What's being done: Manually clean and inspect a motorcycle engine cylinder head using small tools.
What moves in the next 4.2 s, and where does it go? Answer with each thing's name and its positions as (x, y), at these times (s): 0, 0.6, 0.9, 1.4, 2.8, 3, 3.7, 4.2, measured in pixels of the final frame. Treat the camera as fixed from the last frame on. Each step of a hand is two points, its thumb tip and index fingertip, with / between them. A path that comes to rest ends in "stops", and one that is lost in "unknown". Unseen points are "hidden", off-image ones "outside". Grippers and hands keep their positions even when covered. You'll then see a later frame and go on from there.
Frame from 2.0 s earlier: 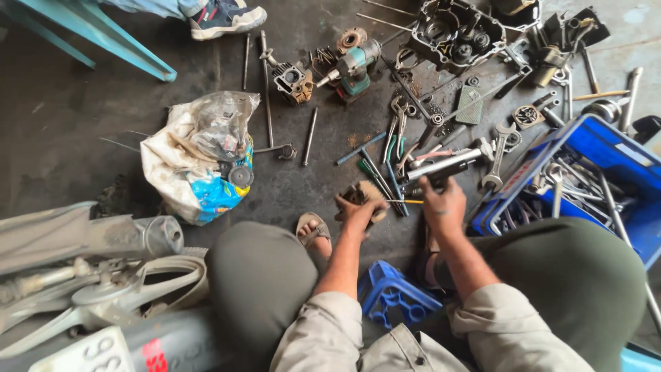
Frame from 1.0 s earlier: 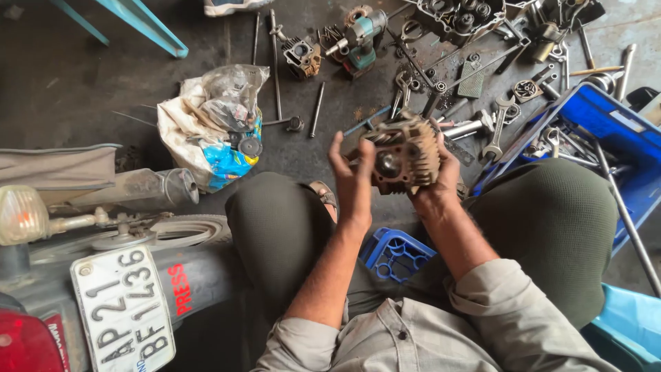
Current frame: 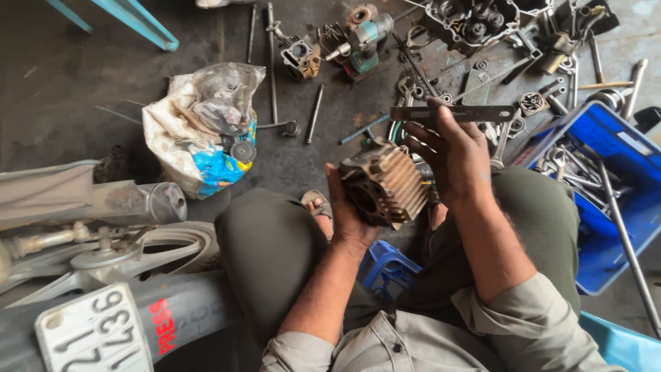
rusty finned engine cylinder: (383, 186) (366, 178) (363, 179) (367, 182) (363, 182) (363, 181) (368, 180) (370, 181)
flat dark metal scraper blade: (452, 114) (441, 120) (444, 119) (449, 128) (441, 135) (451, 133) stops
left hand: (330, 166)/(373, 155) (314, 166)/(358, 149) (310, 166)/(356, 150) (311, 165)/(359, 152) stops
right hand: (446, 110)/(432, 101) (433, 117)/(428, 120) (433, 121)/(429, 120) (430, 138)/(433, 132) (427, 136)/(423, 136) (427, 138)/(425, 141) (429, 137)/(423, 142) (429, 140)/(420, 142)

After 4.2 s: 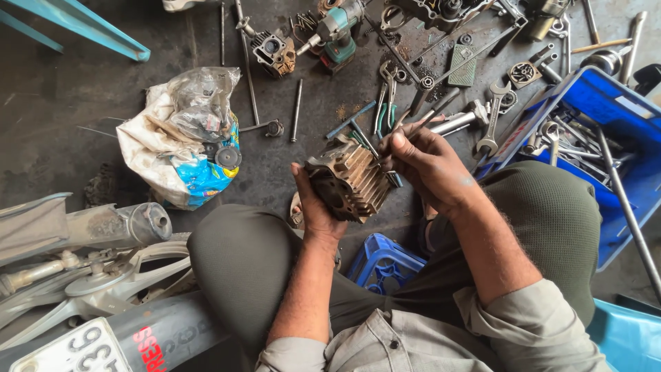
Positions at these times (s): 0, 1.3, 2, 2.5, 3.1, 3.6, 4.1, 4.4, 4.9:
flat dark metal scraper blade: (417, 125) (421, 129) (425, 130) (419, 129) stops
left hand: (291, 169)/(335, 152) (292, 168)/(331, 150) (289, 168)/(324, 152) (290, 168)/(326, 152) (291, 168)/(324, 153) (291, 167)/(326, 154) (288, 168)/(322, 152) (288, 168)/(325, 153) (284, 170)/(318, 152)
right hand: (399, 136)/(391, 138) (393, 145)/(394, 147) (402, 134)/(403, 135) (385, 148)/(388, 147) (396, 141)/(394, 145) (397, 138)/(395, 142) (396, 139)/(400, 138) (389, 144)/(394, 141) (399, 137)/(393, 142)

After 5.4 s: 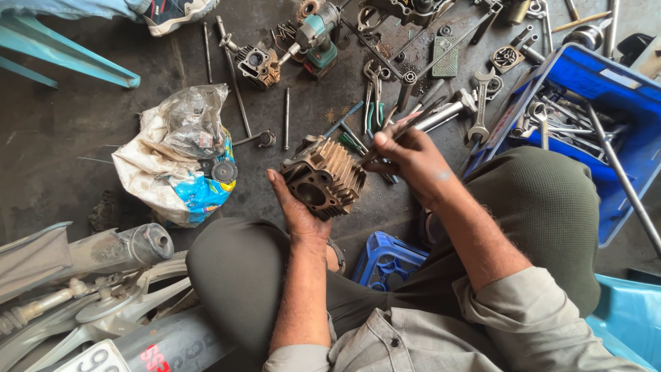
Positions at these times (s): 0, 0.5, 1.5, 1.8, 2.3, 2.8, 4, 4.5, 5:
flat dark metal scraper blade: (399, 133) (393, 138) (390, 134) (391, 135) (386, 136) (388, 141) stops
right hand: (380, 134)/(380, 137) (368, 149)/(369, 150) (360, 156)/(364, 158) (371, 143)/(369, 148) (361, 150)/(363, 151) (359, 154)/(361, 154) (366, 152)/(368, 151) (368, 152)/(371, 149) (375, 144)/(375, 142)

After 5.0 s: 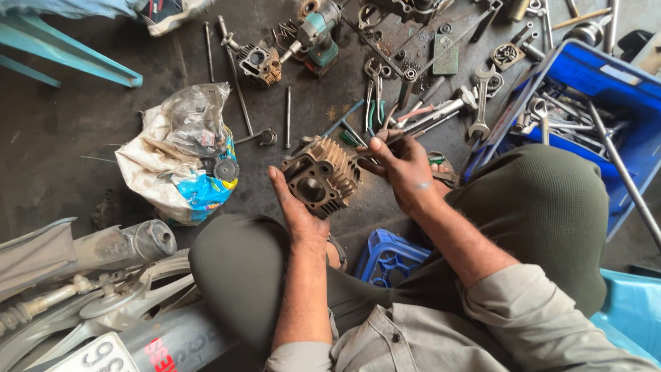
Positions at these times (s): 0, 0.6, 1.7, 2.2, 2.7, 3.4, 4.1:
left hand: (266, 175)/(298, 156) (278, 172)/(302, 161) (275, 171)/(301, 159) (285, 169)/(306, 159) stops
right hand: (375, 141)/(375, 139) (360, 151)/(363, 147) (358, 155)/(358, 155) (356, 154)/(362, 155) (359, 152)/(361, 152) (369, 142)/(367, 143) (369, 140)/(368, 141)

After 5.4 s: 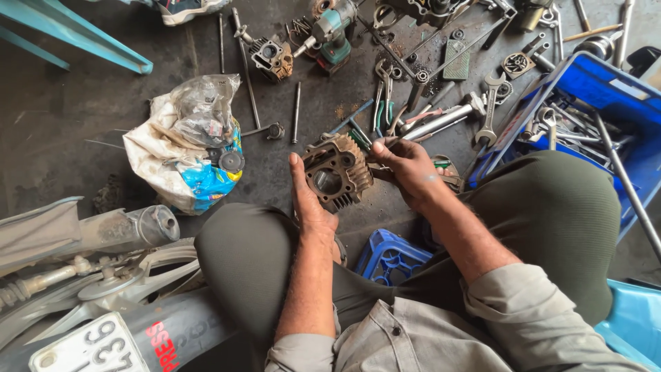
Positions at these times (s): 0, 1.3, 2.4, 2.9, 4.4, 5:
right hand: (377, 144)/(371, 148) (372, 146)/(371, 144) (372, 146)/(372, 144) (373, 147)/(371, 148) (376, 158)/(380, 152) (374, 155)/(375, 156)

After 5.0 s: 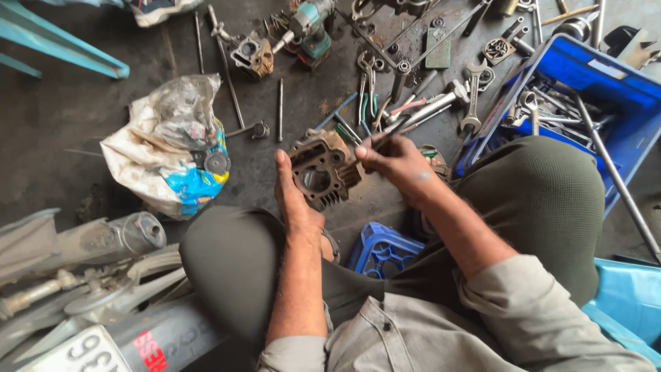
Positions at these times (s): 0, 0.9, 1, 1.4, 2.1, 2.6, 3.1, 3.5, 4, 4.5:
rusty finned engine cylinder: (324, 169) (326, 170) (327, 173) (319, 171) (318, 170) (320, 172) (324, 167) (316, 172) stops
flat dark metal scraper blade: (386, 136) (392, 134) (391, 135) (410, 128) (394, 139) (391, 139) (393, 133) (402, 126) (394, 134) (387, 127)
left hand: (277, 155)/(298, 149) (280, 158)/(300, 148) (281, 158)/(302, 150) (268, 163)/(298, 146) (263, 165)/(296, 146) (269, 161)/(296, 148) (273, 160)/(298, 149) (268, 165)/(296, 148) (253, 175)/(287, 149) (256, 174)/(290, 149)
right hand: (358, 151)/(360, 152) (359, 149)/(365, 147) (358, 154)/(365, 155) (381, 134)/(388, 131) (359, 165)/(363, 156) (358, 162)/(365, 155) (361, 154)/(367, 155) (369, 141)/(372, 143) (363, 150)/(374, 140) (357, 151)/(366, 143)

